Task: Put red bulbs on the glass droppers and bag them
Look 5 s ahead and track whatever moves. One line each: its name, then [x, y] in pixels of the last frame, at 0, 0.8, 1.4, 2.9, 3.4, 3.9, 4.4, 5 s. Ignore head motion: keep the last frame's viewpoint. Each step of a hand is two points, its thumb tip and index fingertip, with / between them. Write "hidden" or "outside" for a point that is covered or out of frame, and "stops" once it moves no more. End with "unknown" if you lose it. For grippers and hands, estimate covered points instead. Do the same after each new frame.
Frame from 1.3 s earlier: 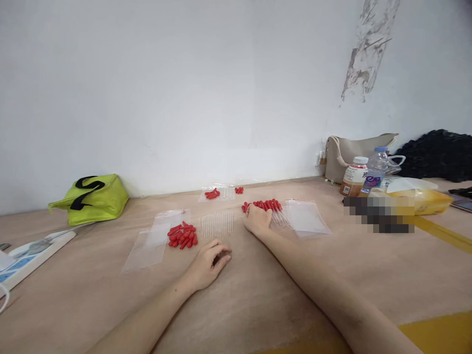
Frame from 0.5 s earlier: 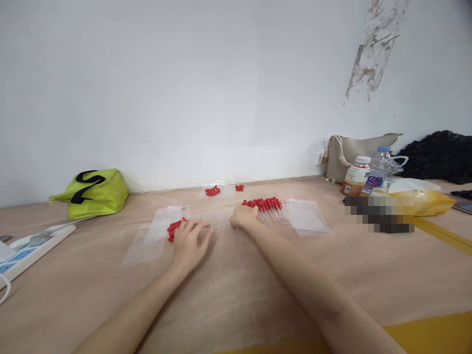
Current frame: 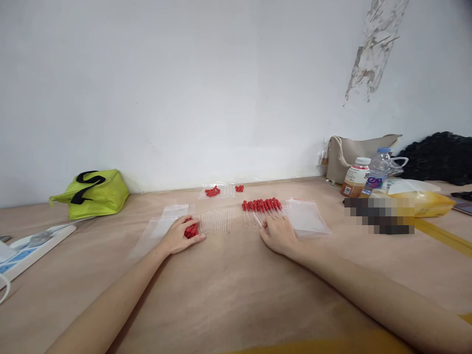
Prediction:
red rubber bulb: hidden hidden [210, 219] [228, 252] [229, 250] [250, 198] hidden hidden
clear glass dropper tube: [260, 223] [268, 224] [268, 225] [242, 251] [242, 250] [256, 206] hidden hidden
red rubber bulb: hidden hidden hidden [152, 255] [152, 255] [153, 261] [203, 252] [232, 240]
left hand: [202, 236]/[200, 221] [202, 207]/[204, 210] [220, 221]/[217, 223] [234, 253]/[233, 257] [235, 253]/[236, 253] [142, 268]/[147, 251] [198, 258]/[200, 256] [234, 244]/[235, 242]
right hand: [264, 225]/[266, 227] [271, 227]/[272, 230] [270, 228]/[269, 228] [251, 249]/[249, 254] [250, 251]/[250, 256] [257, 208]/[257, 214] [246, 214]/[247, 215] [244, 214]/[246, 215]

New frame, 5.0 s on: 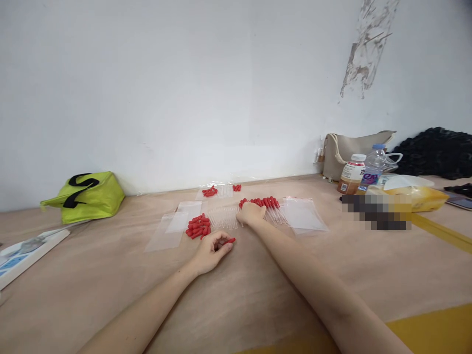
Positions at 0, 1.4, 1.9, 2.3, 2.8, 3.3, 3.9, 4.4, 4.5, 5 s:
red rubber bulb: [229, 241] [230, 249] [231, 252] [231, 252] [232, 249] [267, 204] hidden hidden hidden hidden
clear glass dropper tube: hidden [244, 244] [243, 248] [242, 249] [247, 247] [271, 211] hidden hidden hidden hidden
left hand: [232, 244]/[233, 242] [235, 248]/[237, 252] [235, 252]/[235, 256] [235, 253]/[238, 255] [232, 250]/[229, 241] [231, 251]/[233, 240] [232, 250]/[235, 248] [231, 248]/[234, 247] [222, 237]/[224, 238] [204, 216]/[200, 219]
right hand: [241, 214]/[243, 214] [252, 243]/[248, 245] [249, 246]/[253, 254] [245, 248]/[247, 258] [250, 248]/[250, 252] [264, 210]/[266, 209] [256, 209]/[256, 210] [239, 217]/[240, 214] [240, 216]/[240, 215] [258, 228]/[257, 230]

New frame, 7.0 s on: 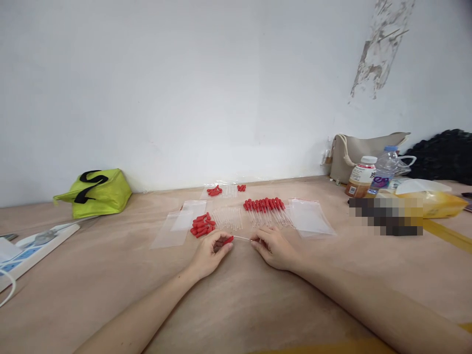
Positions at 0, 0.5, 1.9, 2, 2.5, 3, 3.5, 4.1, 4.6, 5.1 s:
red rubber bulb: [228, 239] [227, 249] [256, 196] [255, 199] hidden hidden hidden hidden hidden hidden
clear glass dropper tube: [243, 239] [241, 247] [262, 208] [260, 209] hidden hidden hidden hidden hidden hidden
red rubber bulb: hidden hidden hidden hidden hidden hidden [204, 231] [230, 247] [230, 243] [231, 250]
clear glass dropper tube: hidden hidden hidden hidden hidden hidden [255, 222] [251, 236] [245, 244] [245, 248]
left hand: [231, 244]/[233, 240] [233, 252]/[234, 255] [227, 250]/[231, 250] [227, 250]/[231, 250] [226, 251]/[229, 251] [225, 248]/[226, 248] [212, 230]/[207, 232] [229, 249]/[232, 242] [234, 247]/[234, 247] [235, 251]/[238, 255]
right hand: [255, 242]/[252, 244] [252, 246]/[248, 249] [263, 207]/[263, 214] [260, 208]/[261, 214] [247, 212]/[250, 217] [240, 218]/[242, 216] [257, 222]/[260, 226] [261, 241]/[257, 238] [256, 248]/[250, 247] [254, 249]/[247, 249]

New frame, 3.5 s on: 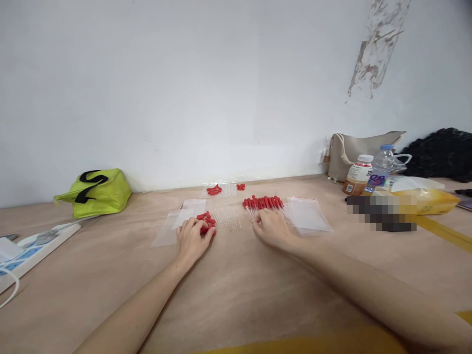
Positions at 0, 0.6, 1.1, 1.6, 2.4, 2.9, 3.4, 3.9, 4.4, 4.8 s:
red rubber bulb: [204, 229] [230, 245] [230, 240] [231, 247] [233, 249] [259, 196] hidden hidden hidden hidden
clear glass dropper tube: [254, 220] [250, 234] [244, 241] [245, 246] [242, 249] [264, 205] hidden hidden hidden hidden
red rubber bulb: hidden [224, 228] [224, 228] [224, 228] [224, 228] [224, 228] [224, 230] [219, 228] [228, 241] [227, 240]
clear glass dropper tube: hidden hidden hidden hidden hidden hidden hidden hidden [257, 226] [243, 238]
left hand: [212, 228]/[208, 230] [229, 246]/[232, 240] [234, 244]/[234, 245] [235, 248]/[238, 252] [235, 252]/[240, 252] [230, 250]/[233, 250] [226, 235]/[229, 228] [222, 233]/[222, 233] [231, 243]/[232, 243] [231, 241]/[232, 242]
right hand: [257, 220]/[259, 224] [261, 238]/[257, 235] [256, 245]/[249, 244] [254, 246]/[246, 246] [248, 251]/[248, 255] [263, 203]/[263, 203] [248, 212]/[250, 214] [245, 217]/[245, 219] [259, 234]/[252, 229] [253, 241]/[247, 241]

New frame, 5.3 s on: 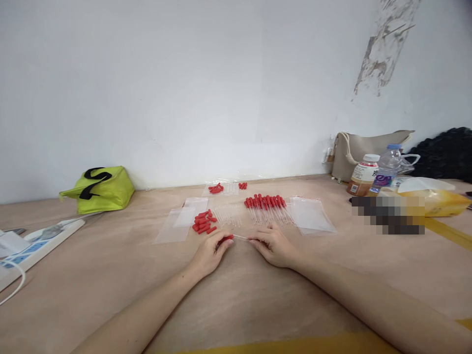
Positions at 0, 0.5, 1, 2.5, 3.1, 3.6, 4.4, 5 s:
red rubber bulb: [228, 237] [229, 246] [230, 250] hidden hidden hidden hidden hidden
clear glass dropper tube: [243, 238] [242, 244] [242, 248] hidden hidden hidden hidden hidden
red rubber bulb: hidden [211, 231] [211, 231] [210, 229] [223, 235] [226, 239] [229, 241] [229, 249]
clear glass dropper tube: hidden hidden hidden hidden [250, 222] [246, 234] [242, 242] [241, 245]
left hand: [231, 240]/[234, 241] [235, 248]/[237, 252] [236, 251]/[238, 254] [211, 231]/[210, 228] [221, 237]/[227, 231] [229, 242]/[229, 243] [232, 244]/[236, 244] [235, 250]/[236, 253]
right hand: [253, 242]/[246, 242] [253, 241]/[250, 244] [249, 246]/[251, 255] [241, 213]/[243, 215] [252, 223]/[249, 223] [255, 240]/[250, 240] [252, 245]/[248, 247] [250, 242]/[246, 245]

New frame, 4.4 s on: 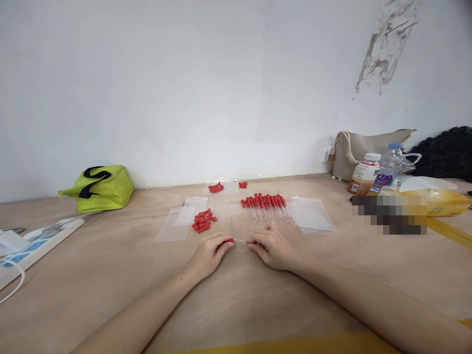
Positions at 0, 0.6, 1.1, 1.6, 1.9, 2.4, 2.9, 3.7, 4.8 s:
red rubber bulb: [229, 240] [229, 248] [232, 246] [251, 200] hidden hidden hidden hidden hidden
clear glass dropper tube: [242, 241] [241, 244] [241, 245] [257, 211] hidden hidden hidden hidden hidden
red rubber bulb: hidden hidden hidden hidden hidden hidden hidden [215, 219] [232, 239]
clear glass dropper tube: hidden hidden hidden hidden hidden hidden hidden [263, 219] [249, 236]
left hand: [232, 243]/[236, 243] [235, 249]/[236, 253] [234, 247]/[237, 248] [230, 244]/[231, 242] [229, 245]/[232, 243] [229, 244]/[232, 243] [230, 245]/[233, 245] [216, 217]/[215, 220] [233, 241]/[237, 240]
right hand: [252, 244]/[248, 246] [250, 242]/[246, 244] [247, 244]/[251, 253] [258, 216]/[259, 223] [247, 207]/[249, 212] [245, 207]/[249, 211] [237, 217]/[242, 218] [266, 220]/[267, 221] [261, 237]/[258, 240]

